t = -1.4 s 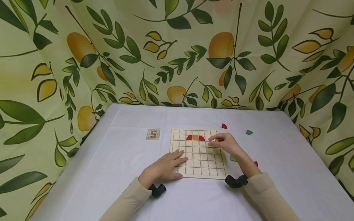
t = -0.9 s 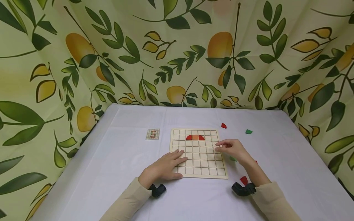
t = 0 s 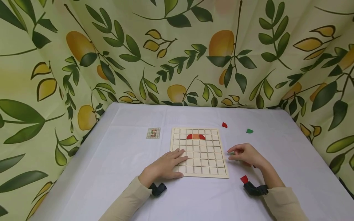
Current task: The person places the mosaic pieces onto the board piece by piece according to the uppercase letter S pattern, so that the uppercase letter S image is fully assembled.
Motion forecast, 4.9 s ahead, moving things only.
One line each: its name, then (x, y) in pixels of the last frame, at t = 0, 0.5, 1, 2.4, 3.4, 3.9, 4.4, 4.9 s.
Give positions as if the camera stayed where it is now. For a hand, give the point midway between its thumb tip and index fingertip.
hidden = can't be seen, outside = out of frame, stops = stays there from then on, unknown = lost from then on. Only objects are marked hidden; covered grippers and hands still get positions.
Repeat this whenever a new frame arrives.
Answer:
light green square tile: (232, 155) (235, 156) (235, 157) (234, 154) (225, 148) (219, 145) (213, 143) (209, 143)
right hand: (231, 157) (237, 159) (239, 160) (238, 156) (229, 150) (223, 147) (217, 145) (213, 144)

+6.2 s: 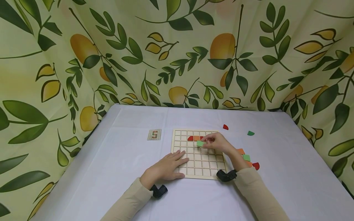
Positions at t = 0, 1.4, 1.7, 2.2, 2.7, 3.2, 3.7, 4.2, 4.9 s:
light green square tile: (200, 144) (192, 143) stops
right hand: (204, 146) (196, 145) (195, 145) (194, 145) (194, 145) (194, 145) (195, 145) (200, 145) (208, 143)

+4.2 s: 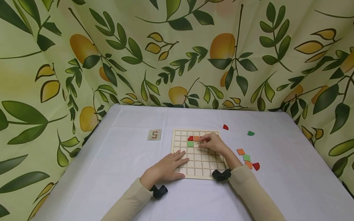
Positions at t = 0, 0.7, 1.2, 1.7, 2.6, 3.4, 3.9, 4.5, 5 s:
right hand: (200, 145) (208, 143) (217, 141) (227, 139) (242, 138) (253, 135) stops

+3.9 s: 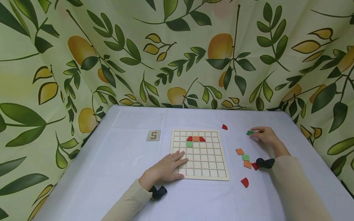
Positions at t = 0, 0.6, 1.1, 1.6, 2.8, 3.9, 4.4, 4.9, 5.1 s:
dark green quarter-circle tile: (249, 133) (250, 133) (248, 134) (248, 135) (243, 134) (235, 137) (230, 139) (222, 142) (218, 143)
right hand: (254, 133) (253, 134) (253, 135) (254, 136) (248, 135) (240, 139) (234, 140) (226, 144) (222, 146)

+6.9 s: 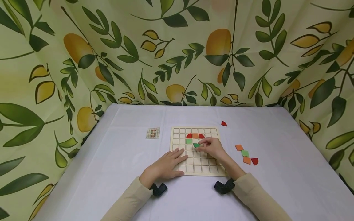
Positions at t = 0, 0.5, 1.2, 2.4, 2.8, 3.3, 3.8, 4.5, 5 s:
dark green quarter-circle tile: (196, 145) (192, 146) stops
right hand: (199, 147) (194, 148) (193, 148) (192, 149) (192, 148) (197, 151) (203, 153) (216, 154) (227, 148)

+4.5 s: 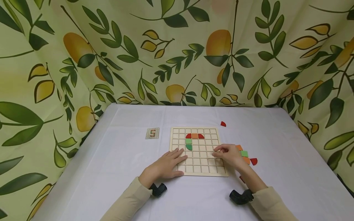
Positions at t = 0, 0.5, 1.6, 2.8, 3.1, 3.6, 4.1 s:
orange square tile: (239, 147) hidden (238, 148) (234, 149) (234, 149) (233, 149) (228, 149)
right hand: (216, 154) (226, 149) (242, 148) (240, 151) (240, 152) (238, 151) (233, 152)

